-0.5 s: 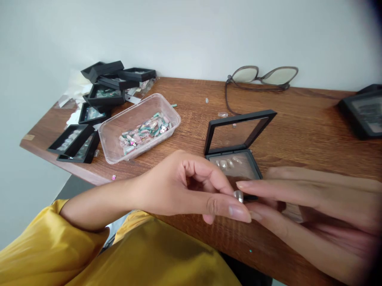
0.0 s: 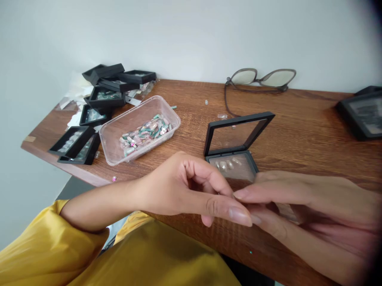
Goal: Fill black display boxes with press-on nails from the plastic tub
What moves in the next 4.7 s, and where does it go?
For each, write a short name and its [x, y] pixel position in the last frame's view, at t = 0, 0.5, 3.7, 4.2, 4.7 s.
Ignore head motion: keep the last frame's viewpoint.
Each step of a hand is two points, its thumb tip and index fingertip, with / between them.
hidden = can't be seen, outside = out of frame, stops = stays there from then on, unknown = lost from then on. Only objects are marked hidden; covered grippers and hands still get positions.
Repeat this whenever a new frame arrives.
silver glitter press-on nail: [242, 202] [247, 208] hidden [260, 166] [260, 167]
left hand: [263, 258]/[237, 225] [271, 237]/[235, 229] unknown

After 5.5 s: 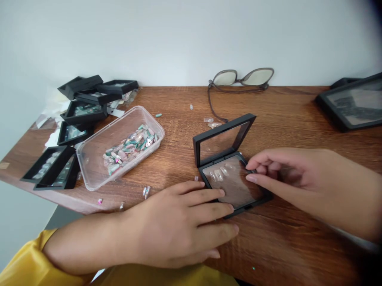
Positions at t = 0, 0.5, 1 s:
open black display box: [226, 164] [226, 164] [215, 160]
left hand: [223, 251]/[235, 228] [222, 250]/[231, 225] [220, 229]/[216, 212]
right hand: [247, 174]/[251, 176] [256, 164]/[252, 166] [247, 164]/[252, 165]

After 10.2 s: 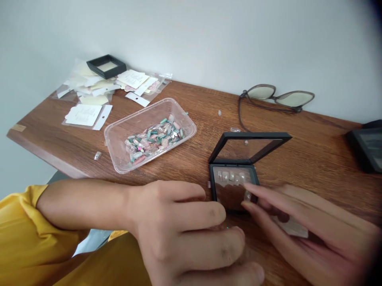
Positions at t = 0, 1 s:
silver glitter press-on nail: [248, 196] [224, 194]
left hand: [245, 269]/[239, 258] [229, 266]/[217, 256]
right hand: [253, 202]/[239, 187] [232, 198]/[219, 186]

